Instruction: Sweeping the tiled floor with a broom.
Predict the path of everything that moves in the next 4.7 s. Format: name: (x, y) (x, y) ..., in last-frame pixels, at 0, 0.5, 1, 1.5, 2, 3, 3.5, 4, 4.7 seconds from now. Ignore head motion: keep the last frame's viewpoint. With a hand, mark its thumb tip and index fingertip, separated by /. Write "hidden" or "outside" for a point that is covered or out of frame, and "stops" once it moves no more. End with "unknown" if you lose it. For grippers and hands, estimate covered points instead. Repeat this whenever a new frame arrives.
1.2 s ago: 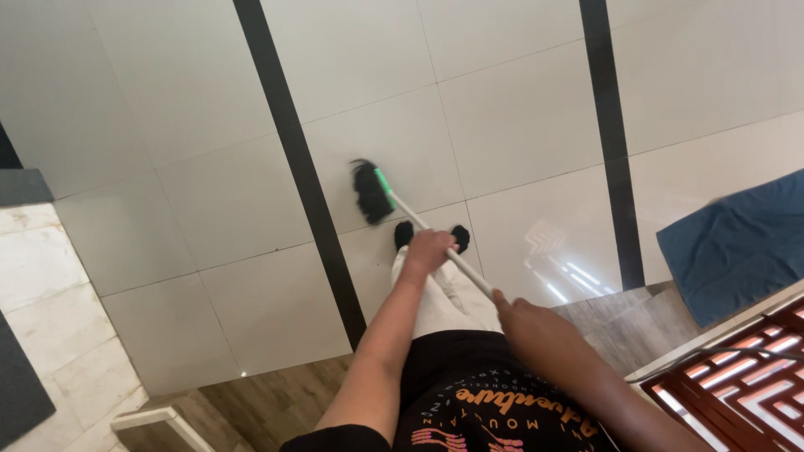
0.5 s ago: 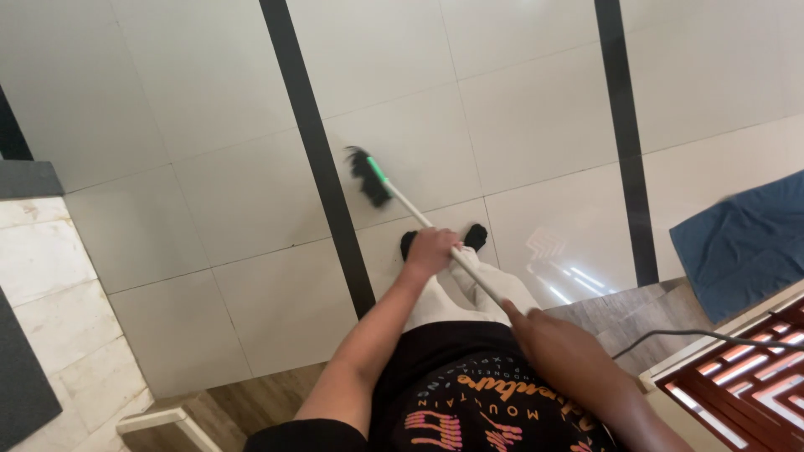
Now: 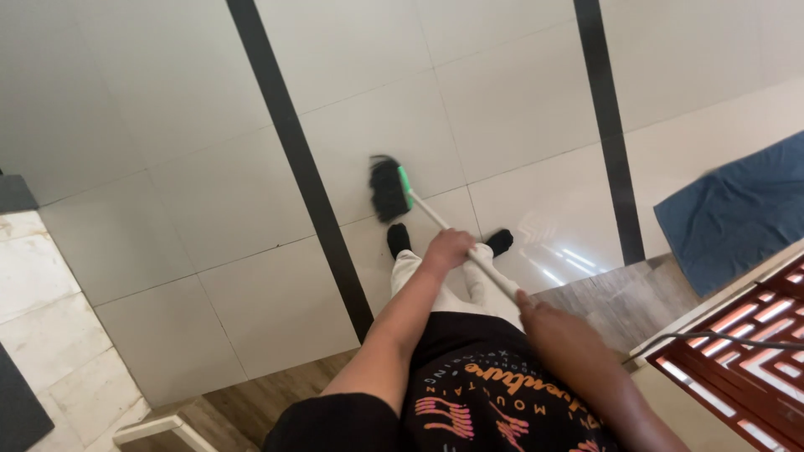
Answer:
broom with white handle and green head: (445, 226) (509, 215) (464, 227) (535, 219) (487, 205) (443, 195) (545, 180) (557, 179) (567, 147)
left hand: (474, 251)/(469, 251) (532, 239)/(521, 241) (485, 248)/(477, 247) (552, 249)/(539, 250) (505, 232)/(500, 231) (465, 210)/(461, 214) (552, 211)/(554, 213) (570, 217)/(567, 218) (566, 185)/(567, 186)
right hand: (529, 322)/(521, 298) (573, 360)/(553, 306) (545, 330)/(533, 299) (576, 351)/(571, 323) (570, 318)/(559, 291) (535, 288)/(519, 260) (607, 311)/(606, 270) (635, 322)/(619, 281) (623, 264)/(622, 240)

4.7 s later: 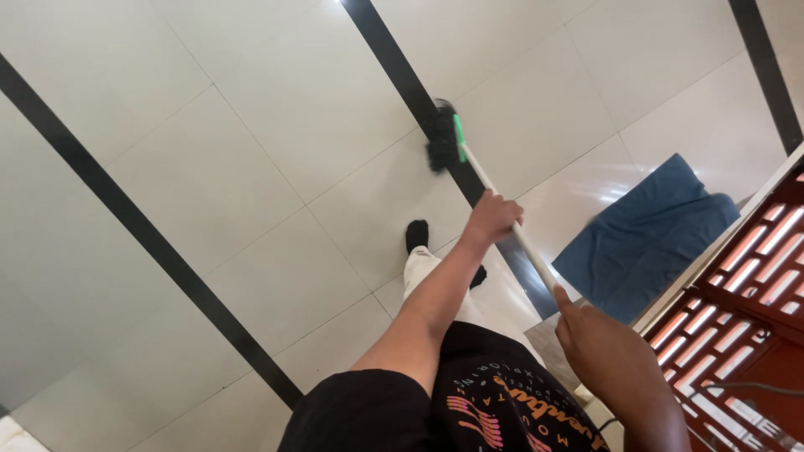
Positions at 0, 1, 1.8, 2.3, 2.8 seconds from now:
broom with white handle and green head: (496, 197) (491, 238) (426, 271) (540, 253) (440, 262)
left hand: (513, 224)/(515, 225) (509, 258)/(503, 258) (459, 285)/(456, 287) (563, 280)/(554, 279) (470, 280)/(463, 280)
right hand: (563, 321)/(562, 290) (545, 348)/(548, 317) (514, 359)/(508, 332) (594, 390)/(596, 355) (526, 362)/(519, 341)

